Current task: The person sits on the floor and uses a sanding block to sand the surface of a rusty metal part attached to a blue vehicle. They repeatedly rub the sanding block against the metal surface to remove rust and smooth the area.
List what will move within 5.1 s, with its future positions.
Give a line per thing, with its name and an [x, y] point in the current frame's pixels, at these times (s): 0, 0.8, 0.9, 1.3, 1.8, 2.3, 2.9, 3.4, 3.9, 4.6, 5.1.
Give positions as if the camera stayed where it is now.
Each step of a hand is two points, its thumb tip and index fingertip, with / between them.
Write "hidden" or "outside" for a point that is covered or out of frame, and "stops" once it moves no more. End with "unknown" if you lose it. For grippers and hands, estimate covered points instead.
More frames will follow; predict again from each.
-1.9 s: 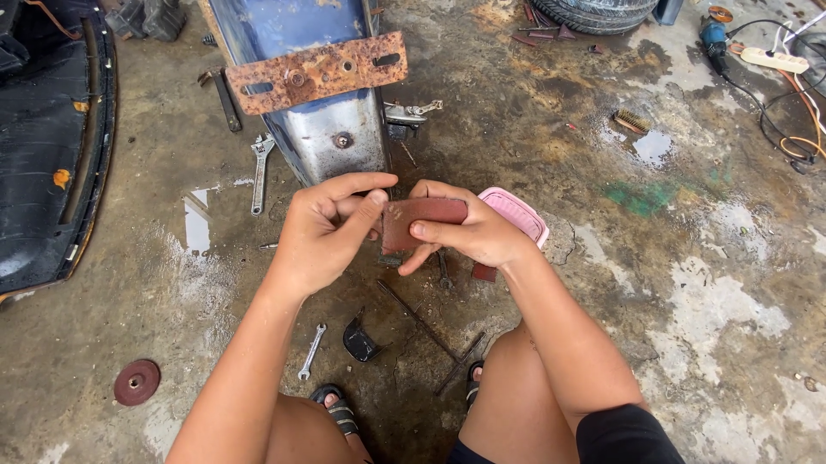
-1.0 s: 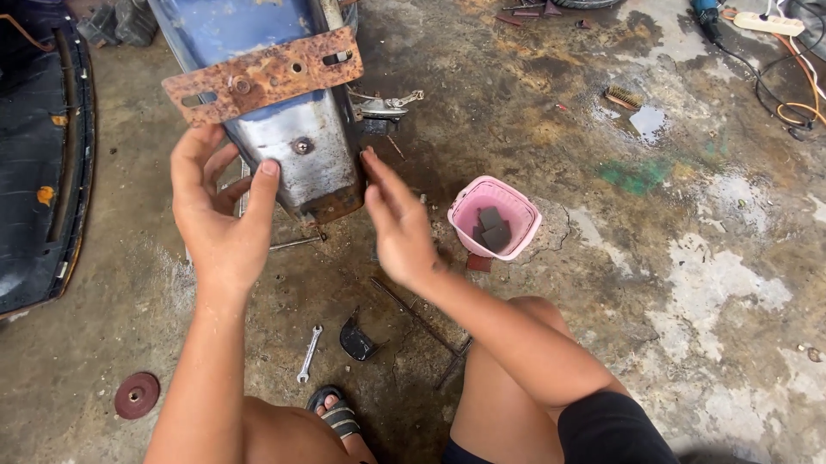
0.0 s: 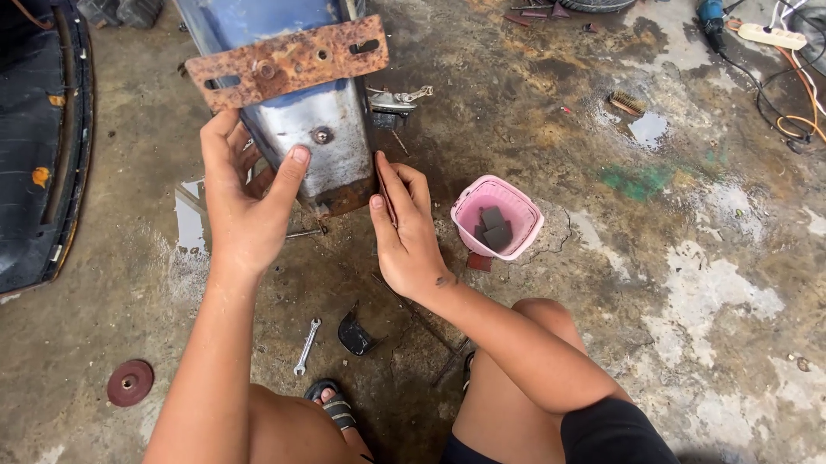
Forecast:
reddish-brown folded sandpaper: [385, 191] [383, 179] [379, 187] [380, 180] [378, 198] [381, 204] [380, 199] [379, 195] [378, 174] [370, 193] [367, 172]
left hand: [300, 151]/[250, 118] [303, 154]/[248, 118] [300, 152]/[246, 116] [304, 152]/[255, 113] [300, 155]/[247, 115] [306, 155]/[247, 116] [317, 147]/[251, 126] [315, 149]/[247, 117] stops
right hand: [377, 200]/[381, 156] [379, 185]/[381, 141] [373, 198]/[380, 151] [374, 191]/[380, 143] [373, 212]/[380, 158] [377, 221]/[386, 169] [373, 221]/[383, 170] [369, 213]/[384, 161] [366, 189]/[385, 136] [318, 247]/[377, 153] [325, 210]/[370, 125]

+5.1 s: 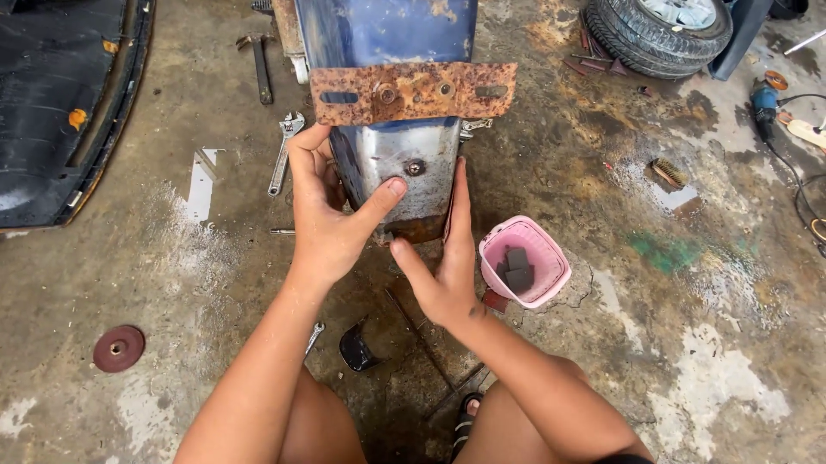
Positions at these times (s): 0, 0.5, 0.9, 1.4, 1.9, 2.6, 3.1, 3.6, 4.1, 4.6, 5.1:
reddish-brown folded sandpaper: [449, 213] [447, 226] [455, 202] [450, 230] [453, 223] [447, 244] [457, 242] [461, 225] [456, 220] [455, 224] [445, 228]
right hand: [396, 241]/[463, 165] [373, 270]/[461, 183] [392, 236]/[470, 157] [384, 273]/[465, 184] [388, 262]/[470, 180] [380, 292]/[470, 202] [388, 307]/[469, 208] [391, 276]/[470, 185] [388, 263]/[469, 189] [384, 272]/[469, 194] [364, 284]/[466, 192]

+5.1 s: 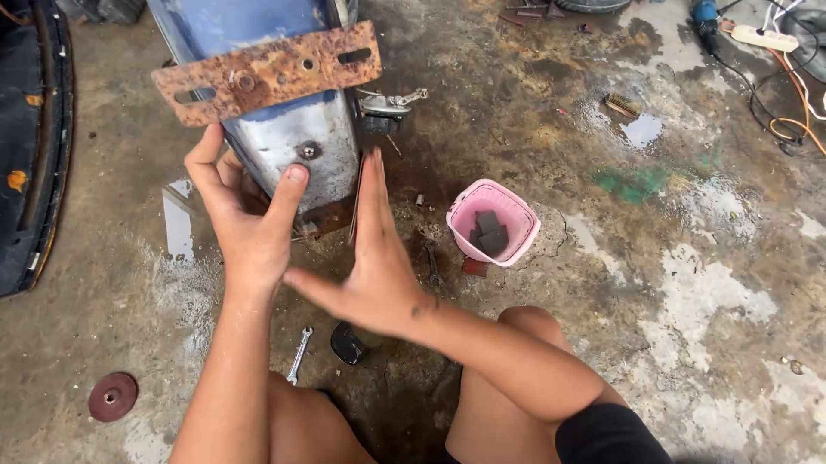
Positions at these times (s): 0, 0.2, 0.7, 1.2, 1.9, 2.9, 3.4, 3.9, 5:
reddish-brown folded sandpaper: [356, 202] [353, 217] [361, 179] [355, 175] [354, 141] [355, 143] [349, 151] [342, 157] [338, 180]
right hand: [286, 275]/[370, 162] [284, 321]/[371, 182] [295, 245]/[373, 134] [288, 248]/[369, 131] [287, 191]/[361, 85] [278, 212]/[361, 85] [268, 233]/[356, 103] [261, 234]/[359, 113] [282, 214]/[361, 130]

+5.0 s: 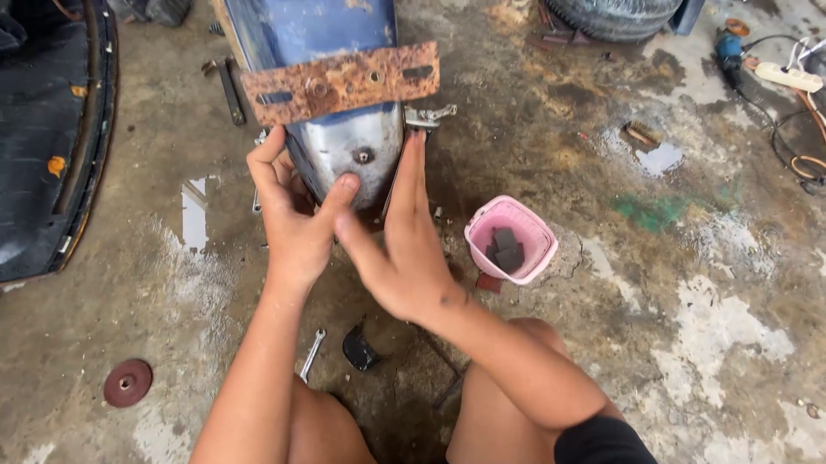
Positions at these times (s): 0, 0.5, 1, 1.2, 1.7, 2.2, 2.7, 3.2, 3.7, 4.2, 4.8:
reddish-brown folded sandpaper: [391, 187] [394, 170] [398, 164] [393, 180] [409, 211] [414, 220] [415, 232] [415, 231] [415, 215] [414, 197] [413, 196]
right hand: [341, 213]/[413, 143] [355, 172]/[419, 116] [364, 170]/[416, 109] [346, 218]/[411, 139] [358, 248]/[422, 174] [360, 257]/[423, 190] [358, 280]/[426, 205] [366, 276]/[427, 193] [367, 280]/[426, 175] [379, 249]/[420, 157] [356, 270]/[424, 159]

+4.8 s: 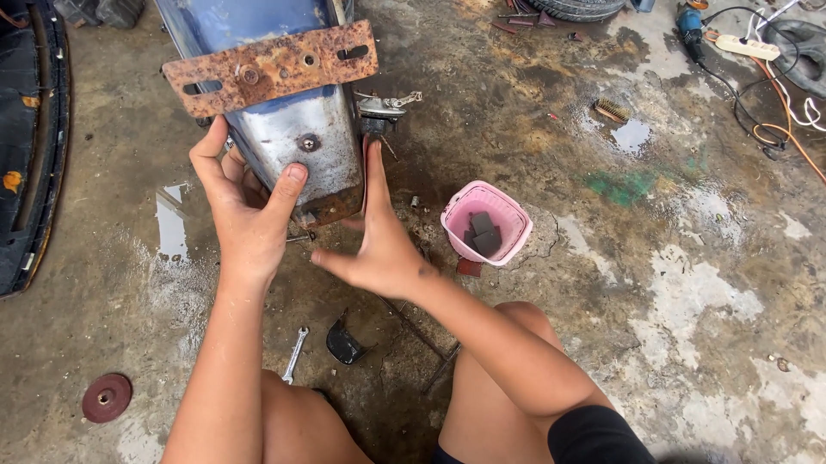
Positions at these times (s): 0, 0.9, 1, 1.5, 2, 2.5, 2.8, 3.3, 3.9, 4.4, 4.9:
reddish-brown folded sandpaper: [364, 178] [361, 194] [364, 174] [364, 179] [366, 179] [364, 193] [367, 180] [370, 182] [360, 207] [363, 206] [365, 198]
right hand: [312, 257]/[373, 139] [314, 276]/[374, 155] [320, 277]/[377, 159] [332, 246]/[377, 141] [331, 252]/[378, 148] [331, 268]/[378, 167] [332, 273]/[377, 174] [330, 266]/[383, 169] [323, 289]/[375, 179] [329, 278]/[377, 180] [327, 258]/[377, 163]

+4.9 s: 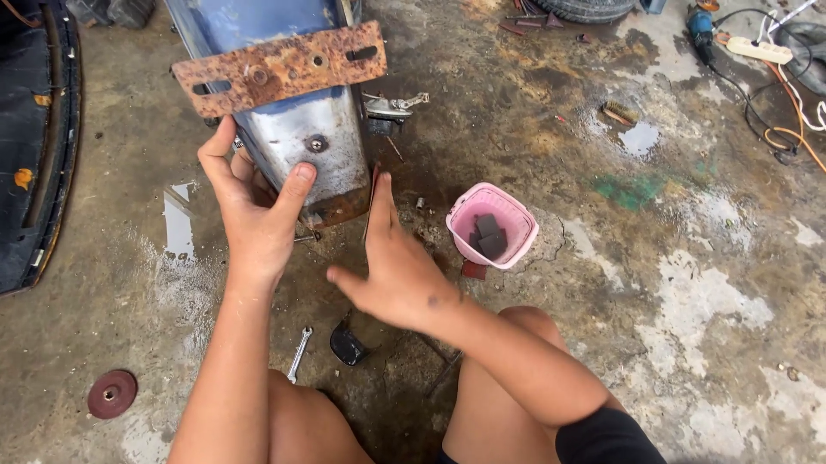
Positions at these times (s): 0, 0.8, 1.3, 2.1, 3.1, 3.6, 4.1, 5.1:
reddish-brown folded sandpaper: [372, 200] [376, 181] [378, 173] [366, 196] [369, 171] [365, 191] [350, 215] hidden
right hand: [332, 260]/[384, 165] [372, 222]/[382, 146] [357, 216]/[376, 128] [331, 263]/[378, 145] [367, 188]/[377, 141] [397, 158]/[367, 111] [377, 196]/[372, 143] [354, 186]/[383, 146]

